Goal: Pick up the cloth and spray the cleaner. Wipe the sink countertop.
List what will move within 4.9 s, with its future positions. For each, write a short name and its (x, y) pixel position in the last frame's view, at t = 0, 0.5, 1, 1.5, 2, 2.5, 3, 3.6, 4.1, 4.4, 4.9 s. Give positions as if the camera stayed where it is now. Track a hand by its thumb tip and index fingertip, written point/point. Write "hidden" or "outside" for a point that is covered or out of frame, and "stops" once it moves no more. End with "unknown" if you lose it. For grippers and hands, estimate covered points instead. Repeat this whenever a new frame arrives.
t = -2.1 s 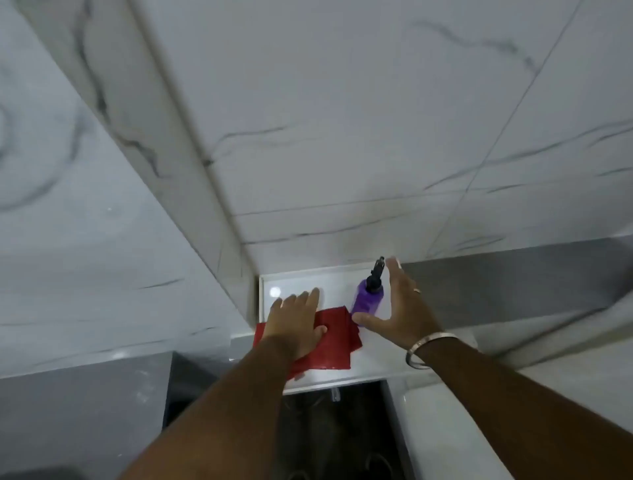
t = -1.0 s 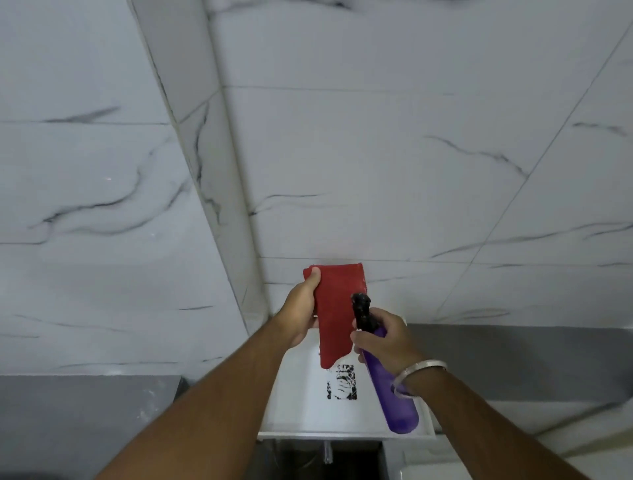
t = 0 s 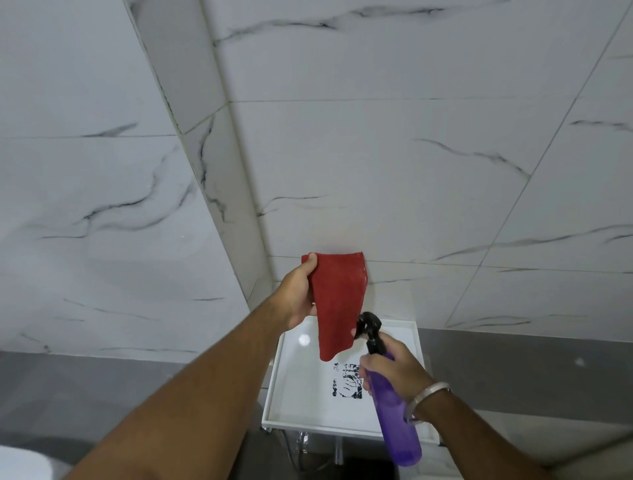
red cloth: (338, 299) (334, 300) (307, 333) (247, 343) (157, 387) (155, 384) (134, 396) (133, 452) (152, 431) (158, 382) (158, 389)
purple spray bottle: (388, 396) (396, 403) (385, 358) (389, 359) (389, 359) hidden hidden hidden hidden hidden hidden
left hand: (313, 256)/(336, 270) (307, 258)/(329, 270) (301, 302)/(299, 302) (237, 317)/(248, 307) (107, 383)/(102, 385) (70, 398)/(72, 392) (53, 392)/(58, 377) (46, 390)/(52, 372) (54, 390)/(52, 371) stops
right hand: (359, 356)/(356, 348) (358, 363)/(358, 353) (372, 335)/(379, 333) (306, 406)/(349, 360) (167, 384)/(174, 385) (165, 402)/(175, 385) (134, 435)/(120, 412) (145, 471)/(117, 458) (161, 458)/(136, 438) (146, 412)/(143, 386) (145, 408)/(145, 381)

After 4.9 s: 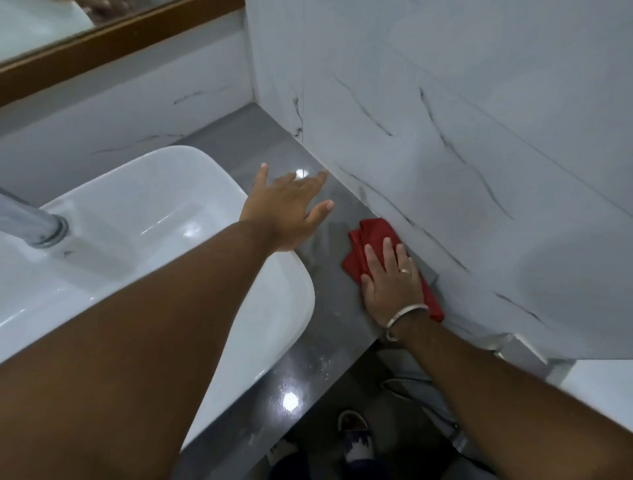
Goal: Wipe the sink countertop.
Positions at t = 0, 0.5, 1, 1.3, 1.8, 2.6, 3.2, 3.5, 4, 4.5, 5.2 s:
red cloth: (385, 265) (355, 293) (326, 332) (222, 443) (279, 391) (317, 336) (360, 279) (275, 389) outside outside outside
left hand: (328, 202)/(321, 172) (219, 326)/(198, 276) outside/(6, 446) outside/(4, 452) outside/(4, 454) outside/(22, 446) outside/(29, 448) outside/(24, 446) outside outside outside
right hand: (365, 273)/(373, 245) (353, 329)/(352, 296) (313, 367)/(322, 331) outside/(219, 430) (266, 420)/(267, 376) (302, 370)/(317, 328) (362, 310)/(359, 279) (246, 439)/(254, 392) outside outside outside

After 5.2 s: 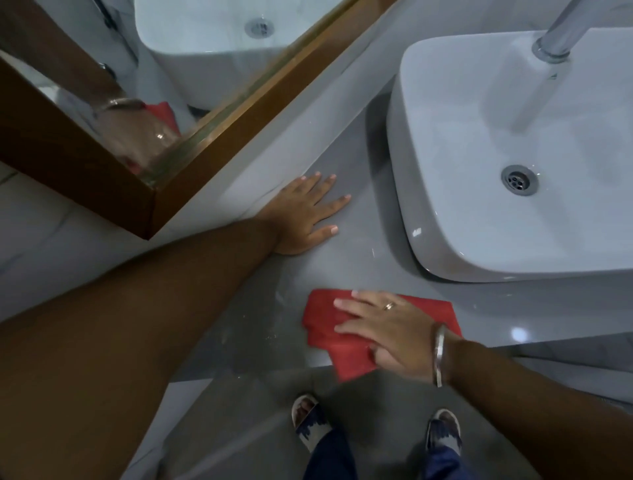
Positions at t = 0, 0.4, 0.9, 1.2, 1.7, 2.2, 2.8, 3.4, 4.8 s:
red cloth: (368, 327) (345, 335) (390, 327) (374, 318) (345, 294) (231, 327) (204, 349) (219, 369) (312, 374)
left hand: (334, 226)/(343, 193) (333, 227)/(343, 194) (334, 226)/(345, 194) (313, 227)/(320, 204) (25, 365)/outside outside unknown
right hand: (375, 351)/(337, 325) (358, 357)/(317, 343) (404, 344)/(363, 317) (373, 348)/(338, 314) (344, 335)/(319, 297) (212, 364)/(210, 314) (200, 385)/(176, 342) (241, 410)/(197, 380) (311, 353)/(295, 325)

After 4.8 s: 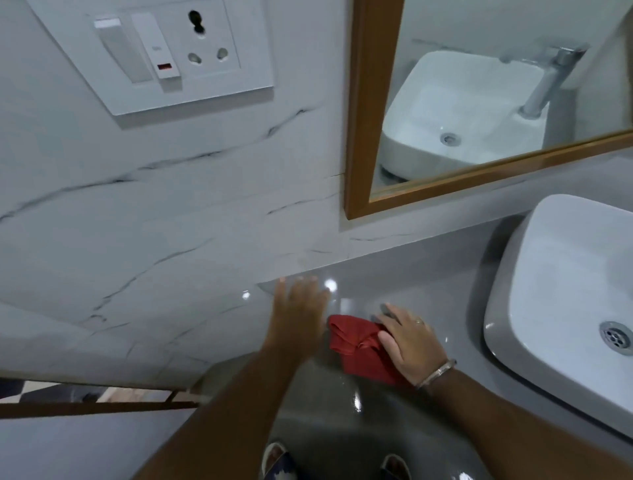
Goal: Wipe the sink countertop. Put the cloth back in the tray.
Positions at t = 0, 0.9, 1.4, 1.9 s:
red cloth: (370, 349) (448, 393) outside outside
left hand: (319, 320)/(324, 285) (429, 376)/(427, 368) outside outside
right hand: (379, 334)/(376, 317) (502, 427)/(500, 411) unknown

